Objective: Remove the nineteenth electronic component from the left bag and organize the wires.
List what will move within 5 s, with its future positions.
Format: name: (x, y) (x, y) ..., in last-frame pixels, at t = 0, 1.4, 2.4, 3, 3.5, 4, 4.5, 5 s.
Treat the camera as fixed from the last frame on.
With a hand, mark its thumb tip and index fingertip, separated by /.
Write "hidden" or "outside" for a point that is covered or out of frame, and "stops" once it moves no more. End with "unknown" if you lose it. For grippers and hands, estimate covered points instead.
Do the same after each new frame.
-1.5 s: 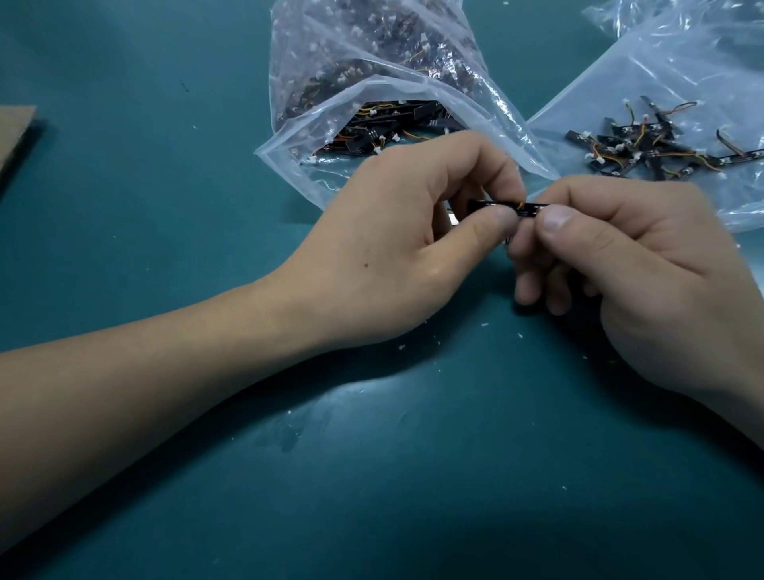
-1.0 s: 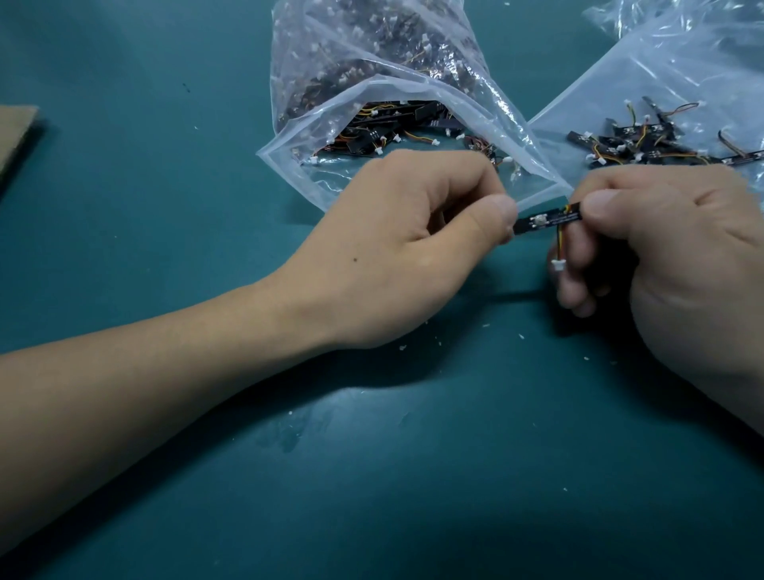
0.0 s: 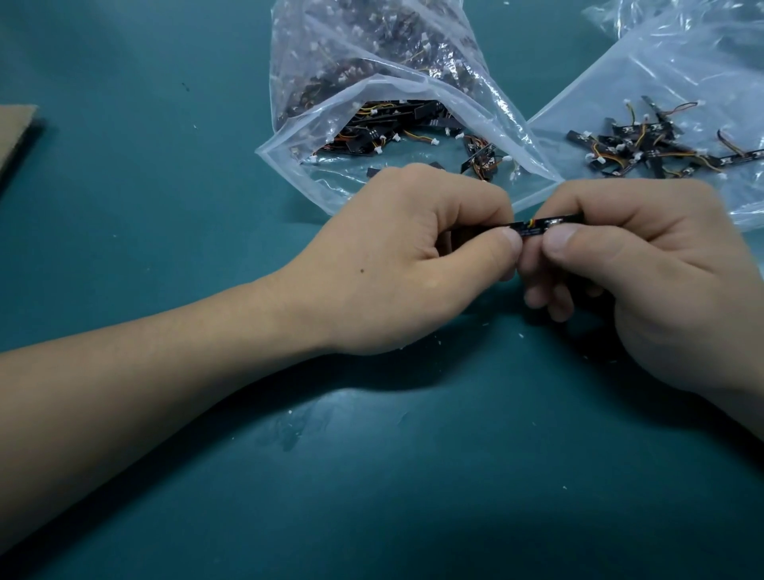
black circuit strip with orange wires: (531, 226) (520, 246) (524, 247) (522, 245) (522, 242) (523, 238) (525, 247) (516, 240)
left hand: (500, 238)/(481, 276) (495, 261)/(462, 292) (497, 259)/(460, 289) (499, 264)/(472, 290) (491, 255)/(492, 288) (491, 246)/(477, 281) (484, 255)/(469, 288) (473, 247)/(457, 286)
right hand: (551, 231)/(525, 269) (535, 251)/(517, 295) (536, 261)/(526, 303) (535, 257)/(526, 301) (538, 254)/(513, 287) (536, 247)/(519, 294) (532, 263)/(523, 306) (541, 249)/(512, 301)

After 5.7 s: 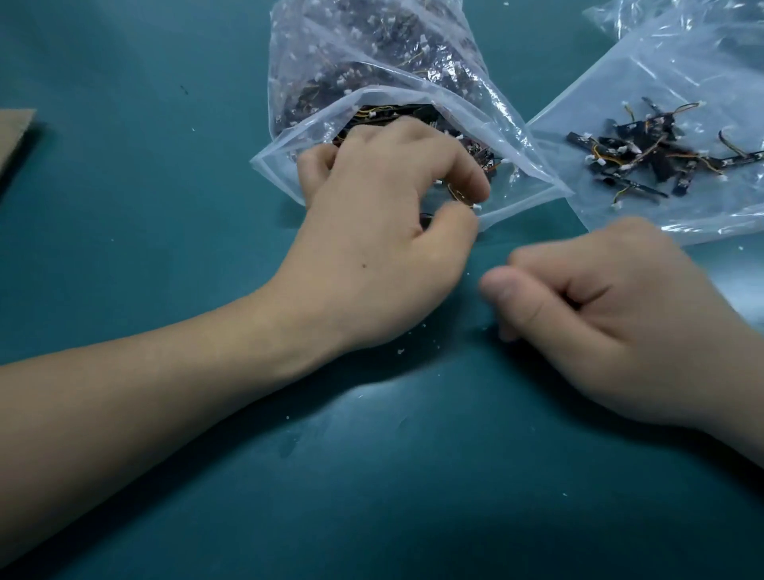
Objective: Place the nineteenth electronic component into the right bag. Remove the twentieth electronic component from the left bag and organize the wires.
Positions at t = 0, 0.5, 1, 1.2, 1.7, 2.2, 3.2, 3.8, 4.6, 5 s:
black circuit strip with orange wires: hidden (455, 213) (519, 197) (528, 186) (498, 218) (498, 261) (529, 218) (519, 227) (527, 237) (522, 244)
left hand: (457, 209)/(484, 204) (458, 222)/(483, 187) (499, 206)/(523, 178) (494, 199)/(509, 158) (480, 242)/(510, 224) (496, 279)/(504, 265) (486, 238)/(497, 266) (488, 233)/(483, 276) (494, 243)/(488, 286) (491, 245)/(476, 283)
right hand: (490, 264)/(526, 328) (482, 284)/(525, 329) (531, 206)/(542, 273) (558, 184)/(518, 239) (533, 206)/(508, 225) (529, 220)/(503, 248) (556, 207)/(529, 264) (556, 198)/(513, 256) (551, 238)/(521, 271) (546, 240)/(511, 265)

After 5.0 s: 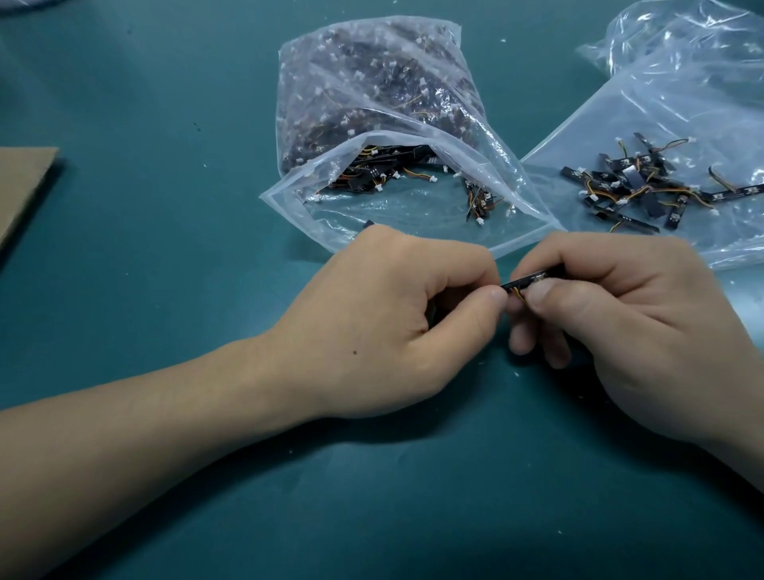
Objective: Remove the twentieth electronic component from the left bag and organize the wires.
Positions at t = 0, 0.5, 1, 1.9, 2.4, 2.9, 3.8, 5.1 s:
black circuit strip with orange wires: (517, 285) (512, 272) (494, 298) (505, 308) (503, 314) (499, 307) (499, 301) (553, 216)
left hand: (487, 284)/(473, 320) (476, 287)/(464, 317) (464, 305)/(439, 333) (478, 316)/(440, 339) (480, 318)/(446, 340) (477, 312)/(440, 337) (475, 306)/(424, 332) (440, 236)/(467, 135)
right hand: (538, 282)/(507, 303) (534, 269)/(504, 294) (513, 302)/(495, 332) (530, 311)/(513, 351) (527, 314)/(512, 354) (525, 311)/(513, 353) (520, 302)/(509, 344) (570, 252)/(553, 326)

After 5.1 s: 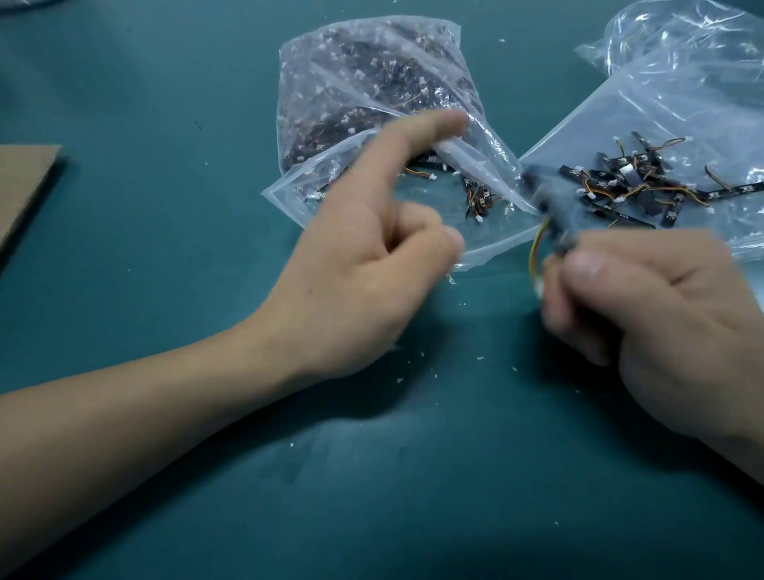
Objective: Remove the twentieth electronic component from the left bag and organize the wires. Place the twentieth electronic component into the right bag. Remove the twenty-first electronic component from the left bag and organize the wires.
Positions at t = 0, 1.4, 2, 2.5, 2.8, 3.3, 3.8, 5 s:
black circuit strip with orange wires: hidden hidden (426, 246) (446, 247) (479, 289) (497, 243) (506, 252) (508, 250)
black circuit strip with white connector: hidden (483, 295) (467, 295) (467, 340) (471, 333) stops
left hand: (438, 233)/(465, 133) (475, 232)/(487, 208) (435, 192)/(442, 200) (450, 198)/(461, 197) (486, 252)/(503, 253) (477, 225)/(475, 215) (490, 245)/(479, 247) (478, 242)/(479, 233)
right hand: (566, 248)/(549, 320) (535, 249)/(507, 271) (475, 330)/(471, 332) (484, 319)/(477, 318) (497, 280)/(500, 282) (524, 260)/(524, 277) (517, 256)/(526, 266) (533, 239)/(504, 284)

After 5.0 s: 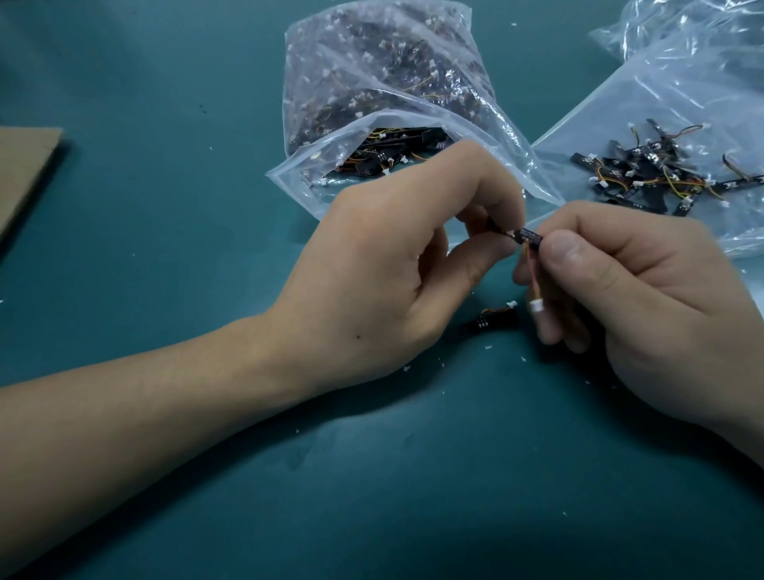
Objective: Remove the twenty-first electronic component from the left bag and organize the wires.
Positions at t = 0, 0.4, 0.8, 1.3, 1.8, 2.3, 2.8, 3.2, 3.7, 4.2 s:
black circuit strip with orange wires: (523, 237) (521, 260) (519, 251) (518, 256) (517, 252) (515, 251) (520, 246) stops
left hand: (492, 228)/(493, 219) (495, 233)/(474, 277) (481, 240)/(482, 275) (480, 246)/(477, 281) (479, 246)/(478, 281) (479, 244)/(480, 279) (484, 237)/(484, 274) (486, 239)/(492, 275) (484, 246)/(488, 279) (488, 246)/(485, 276)
right hand: (549, 225)/(517, 273) (536, 250)/(528, 302) (544, 241)/(525, 285) (541, 249)/(526, 291) (537, 245)/(523, 290) (536, 247)/(517, 284) (543, 241)/(522, 276) (543, 239)/(526, 275) (545, 243)/(529, 281) (547, 237)/(525, 270)

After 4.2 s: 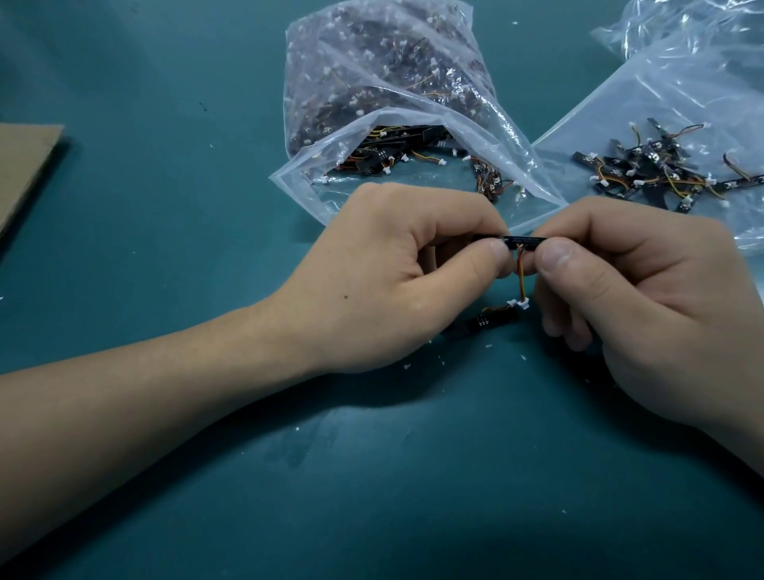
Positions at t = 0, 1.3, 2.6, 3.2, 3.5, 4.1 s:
black circuit strip with orange wires: (521, 243) (521, 244) (526, 277) (503, 292) (498, 290) (497, 295)
left hand: (489, 245)/(486, 275) (485, 247)/(480, 281) (494, 285)/(481, 307) (470, 299)/(422, 306) (468, 292)/(418, 298) (469, 298)/(417, 298)
right hand: (549, 236)/(526, 269) (537, 245)/(518, 271) (546, 275)/(521, 299) (526, 296)/(508, 326) (520, 296)/(494, 322) (512, 302)/(494, 330)

